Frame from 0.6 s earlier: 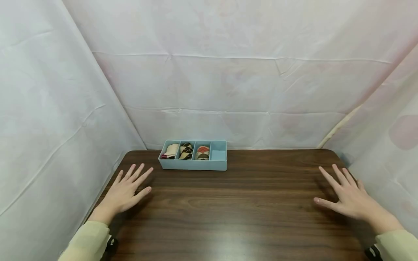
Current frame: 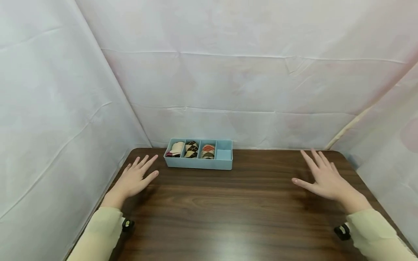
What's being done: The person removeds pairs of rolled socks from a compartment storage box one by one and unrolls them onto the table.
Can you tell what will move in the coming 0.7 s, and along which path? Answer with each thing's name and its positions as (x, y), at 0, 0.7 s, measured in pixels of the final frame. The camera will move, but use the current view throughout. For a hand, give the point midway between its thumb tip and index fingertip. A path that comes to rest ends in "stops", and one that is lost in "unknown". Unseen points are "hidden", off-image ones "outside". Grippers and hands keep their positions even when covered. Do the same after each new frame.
left hand: (155, 164) (161, 151)
right hand: (299, 166) (234, 145)

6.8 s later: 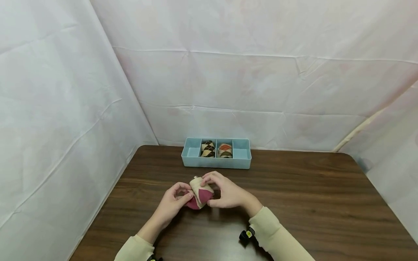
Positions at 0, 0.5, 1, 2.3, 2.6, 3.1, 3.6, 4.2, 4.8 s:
cream sock with purple stripes: (199, 194) (198, 201) (201, 199) (201, 202) (201, 202) (205, 201) stops
left hand: (191, 194) (191, 201) (190, 202) (192, 211) (192, 211) (192, 215) stops
right hand: (203, 196) (200, 196) (204, 187) (205, 194) (205, 194) (211, 181) (218, 179) (216, 187) (217, 183)

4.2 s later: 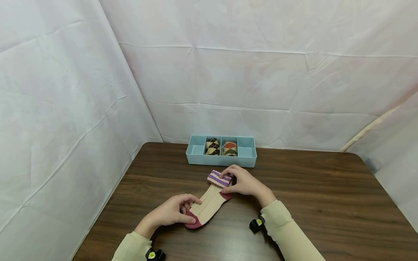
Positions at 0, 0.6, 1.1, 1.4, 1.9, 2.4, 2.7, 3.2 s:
left hand: (197, 214) (197, 214) (196, 217) (195, 218) (196, 216) (195, 217) (195, 217) (189, 223)
right hand: (220, 185) (221, 181) (227, 172) (232, 174) (231, 176) (230, 181) (230, 178) (229, 168)

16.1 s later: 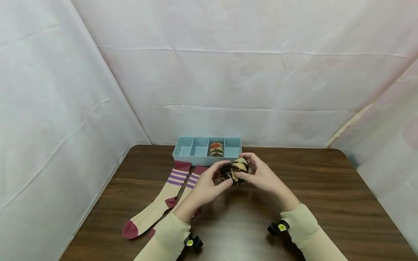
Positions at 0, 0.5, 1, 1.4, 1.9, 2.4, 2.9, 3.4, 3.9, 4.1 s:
brown and tan argyle sock pair: (235, 171) (232, 177) (230, 176) (235, 174) (237, 178) (241, 178) (242, 183) (240, 203) stops
left hand: (231, 172) (224, 172) (226, 171) (227, 172) (224, 174) (226, 178) (230, 187) (232, 208) (233, 213) (231, 214)
right hand: (238, 166) (237, 169) (238, 170) (238, 163) (237, 171) (244, 170) (244, 176) (244, 194) (246, 197) (247, 199)

